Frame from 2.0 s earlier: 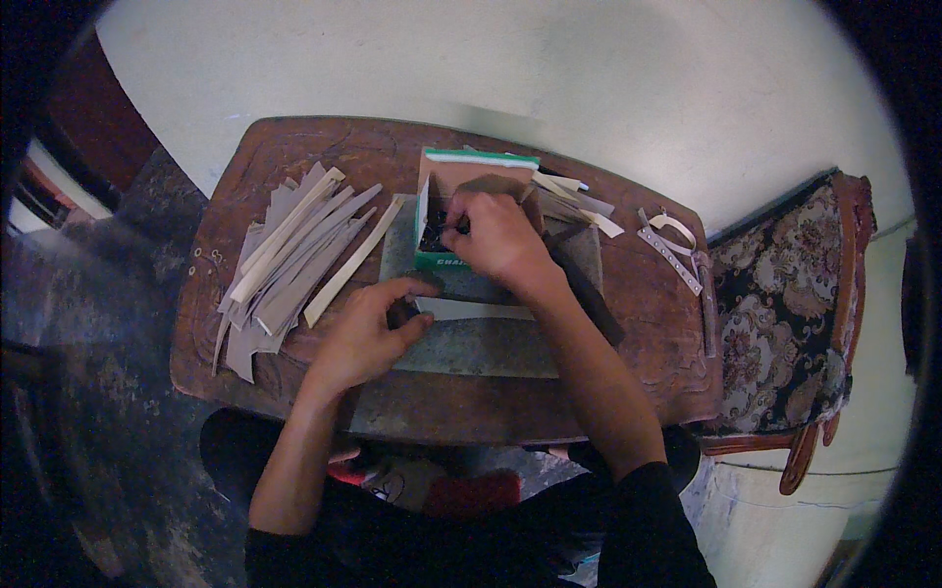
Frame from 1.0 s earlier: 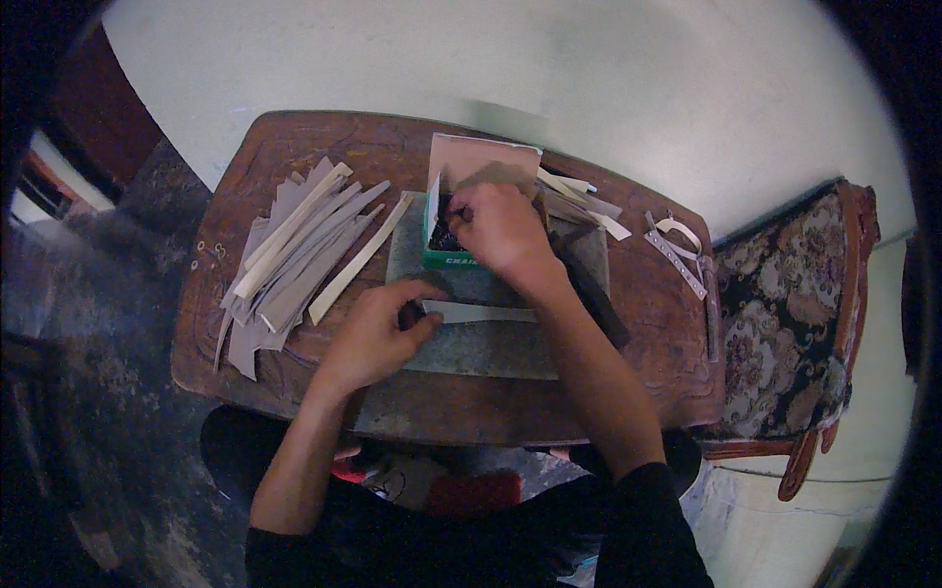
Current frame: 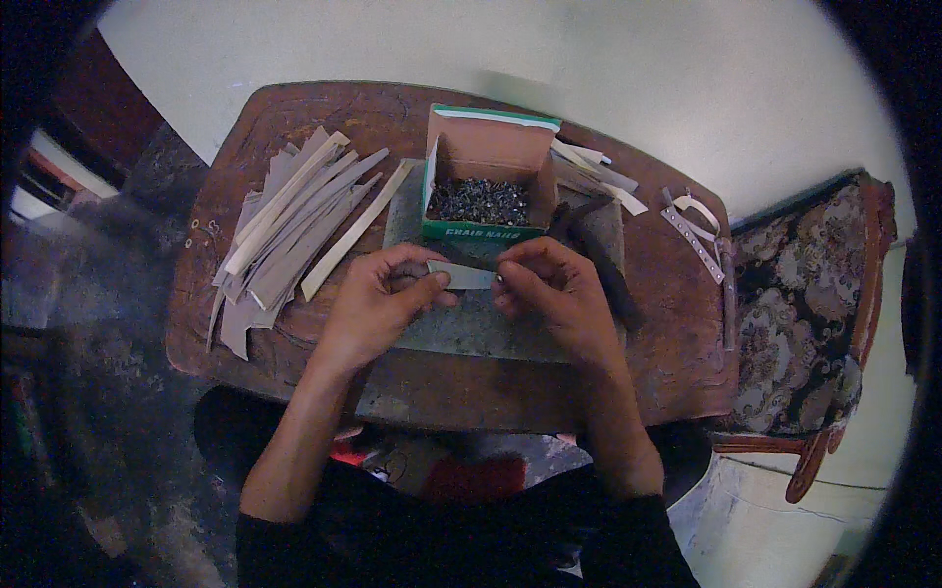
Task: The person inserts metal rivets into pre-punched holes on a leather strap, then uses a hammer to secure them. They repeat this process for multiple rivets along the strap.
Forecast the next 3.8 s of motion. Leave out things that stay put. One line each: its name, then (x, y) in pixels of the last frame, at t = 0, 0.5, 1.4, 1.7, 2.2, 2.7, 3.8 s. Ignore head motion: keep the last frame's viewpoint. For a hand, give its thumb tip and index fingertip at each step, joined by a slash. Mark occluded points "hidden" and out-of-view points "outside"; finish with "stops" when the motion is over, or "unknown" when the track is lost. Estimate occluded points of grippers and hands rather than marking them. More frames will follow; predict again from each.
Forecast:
small metal rivet: (499, 275) (472, 271) (463, 277) (460, 275) (461, 275) (458, 279) (453, 281)
right hand: (507, 269)/(499, 266) (480, 276)/(471, 265) (474, 286)/(469, 275) (471, 286)/(467, 275) (472, 286)/(468, 274) (468, 288)/(464, 275) (463, 290)/(463, 276)

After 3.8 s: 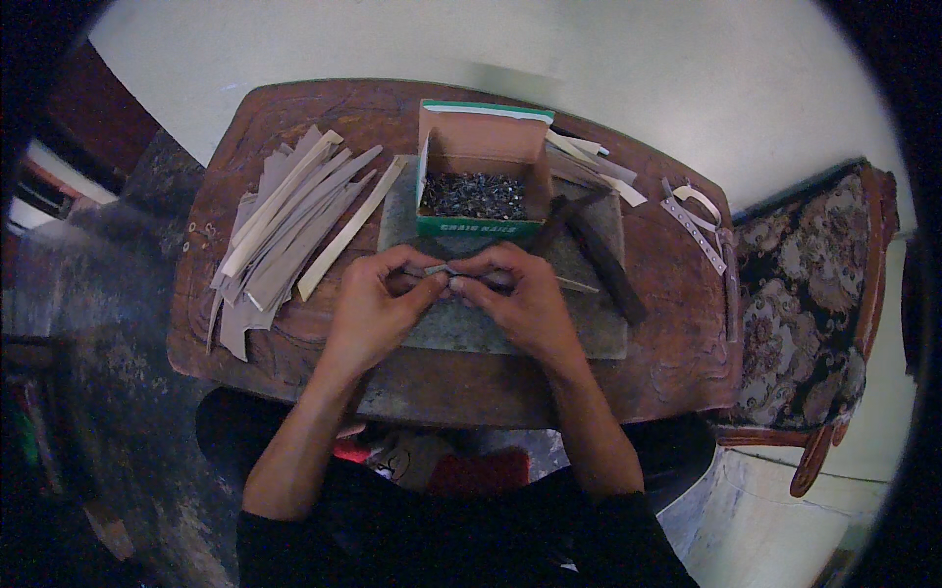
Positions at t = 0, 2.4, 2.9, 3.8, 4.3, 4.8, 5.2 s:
grey tapered leather strap: (497, 278) (480, 282) (483, 273) (483, 267) (483, 265) (485, 266) (495, 270)
small metal rivet: (449, 276) hidden hidden (417, 254) (418, 253) (420, 252) (432, 255)
left hand: (441, 283)/(439, 274) (429, 273)/(425, 265) (423, 268)/(418, 258) (421, 264)/(418, 238) (425, 267)/(417, 234) (428, 267)/(421, 233) (436, 273)/(429, 235)
right hand: (459, 286)/(460, 271) (495, 281)/(495, 274) (479, 175)/(480, 179) (476, 195)/(480, 185) (473, 190)/(476, 177) (478, 187)/(484, 172) (478, 272)/(476, 255)

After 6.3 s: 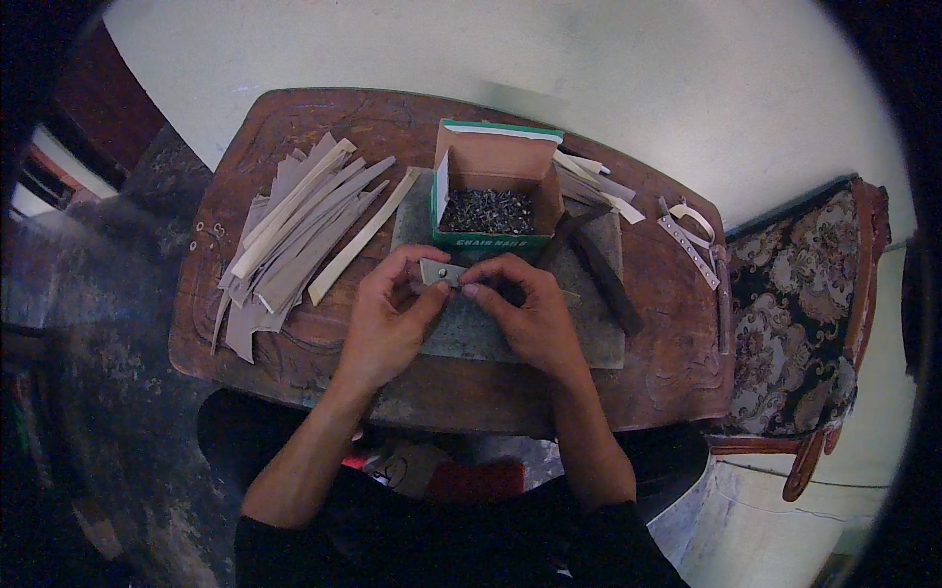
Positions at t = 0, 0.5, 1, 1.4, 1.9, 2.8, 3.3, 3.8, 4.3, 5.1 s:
grey tapered leather strap: (500, 288) (501, 287) (501, 289) (502, 288) (501, 288) (497, 285) (499, 287) (498, 287) (486, 281) (471, 288)
small metal rivet: (461, 285) (461, 282) (461, 283) (462, 282) (461, 282) (455, 283) (453, 283) (451, 283) (446, 272) hidden
right hand: (472, 293)/(470, 281) (472, 286)/(471, 274) (471, 291)/(469, 280) (470, 291)/(470, 279) (470, 291)/(469, 280) (464, 291)/(467, 271) (464, 289)/(467, 276) (460, 288)/(464, 278) (482, 287)/(485, 269) (484, 292)/(484, 279)

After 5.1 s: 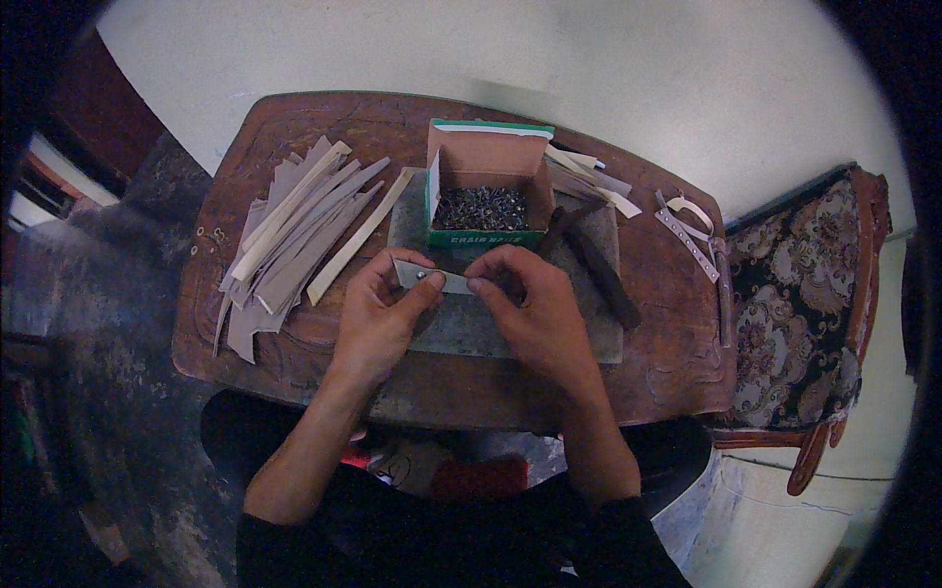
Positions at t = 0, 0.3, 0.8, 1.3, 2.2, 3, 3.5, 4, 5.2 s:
grey tapered leather strap: (467, 285) (465, 284) (468, 285) (472, 291) (488, 292) (479, 288) (471, 276) stops
small metal rivet: hidden hidden hidden hidden hidden (486, 270) (473, 286) (460, 285) (450, 284)
right hand: (480, 289)/(479, 276) (480, 289)/(481, 276) (477, 290)/(482, 276) (487, 294)/(489, 282) (483, 199)/(489, 198) (492, 276)/(494, 269) (482, 299)/(480, 283) (471, 292)/(466, 281) (460, 288)/(464, 270)

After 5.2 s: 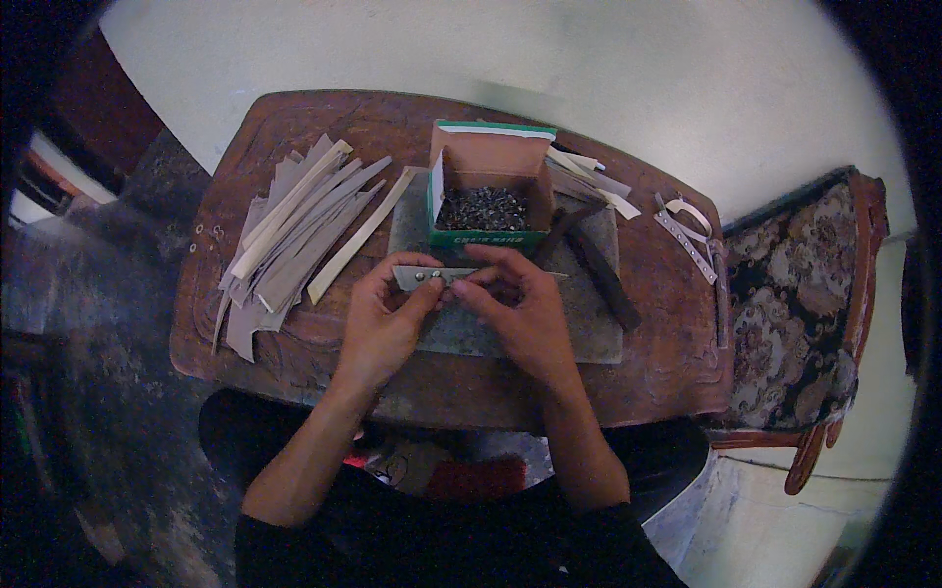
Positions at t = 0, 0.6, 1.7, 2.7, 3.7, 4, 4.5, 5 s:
grey tapered leather strap: (474, 275) (477, 276) (480, 280) (478, 279) (456, 292) (457, 291) (464, 303) (465, 297)
small metal rivet: (418, 276) (420, 280) (418, 281) (418, 281) (405, 262) (393, 267) (395, 262) (407, 259)
small metal rivet: (436, 273) hidden hidden hidden (420, 270) (410, 271) (409, 269) (420, 268)
small metal rivet: (452, 284) (449, 282) (444, 281) (450, 283) hidden hidden hidden (433, 276)
left hand: (438, 282)/(439, 269) (442, 282)/(440, 273) (436, 283)/(440, 274) (440, 284)/(442, 274) (432, 276)/(402, 253) (431, 275)/(400, 252) (428, 278)/(401, 246) (436, 286)/(407, 247)
right hand: (462, 288)/(466, 270) (458, 291)/(463, 273) (452, 288)/(459, 281) (461, 287)/(466, 283) (468, 297)/(467, 293) (480, 270)/(484, 262) (497, 201)/(491, 190) (505, 204)/(495, 194)

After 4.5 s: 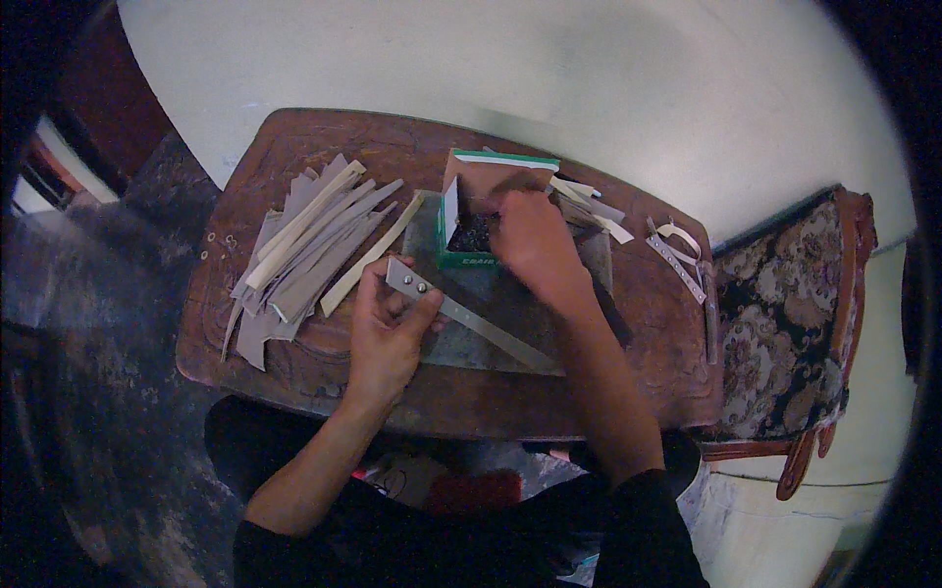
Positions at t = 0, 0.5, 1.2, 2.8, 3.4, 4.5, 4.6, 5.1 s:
small metal rivet: (408, 279) (418, 277) (424, 272) (430, 280) (432, 273) stops
small metal rivet: (421, 287) (430, 286) (436, 282) (441, 290) (443, 284) stops
small metal rivet: hidden hidden hidden (497, 235) (473, 308) (467, 308) stops
left hand: (439, 295)/(413, 265) (445, 303)/(418, 266) (445, 304)/(428, 263) (451, 311)/(434, 279) (449, 305)/(433, 274) stops
right hand: (501, 226)/(496, 215) (508, 228)/(499, 219) (512, 224)/(508, 215) (499, 231)/(510, 226) (481, 315)/(475, 306) (474, 317)/(470, 308) (472, 318)/(470, 307) (466, 317)/(466, 299)

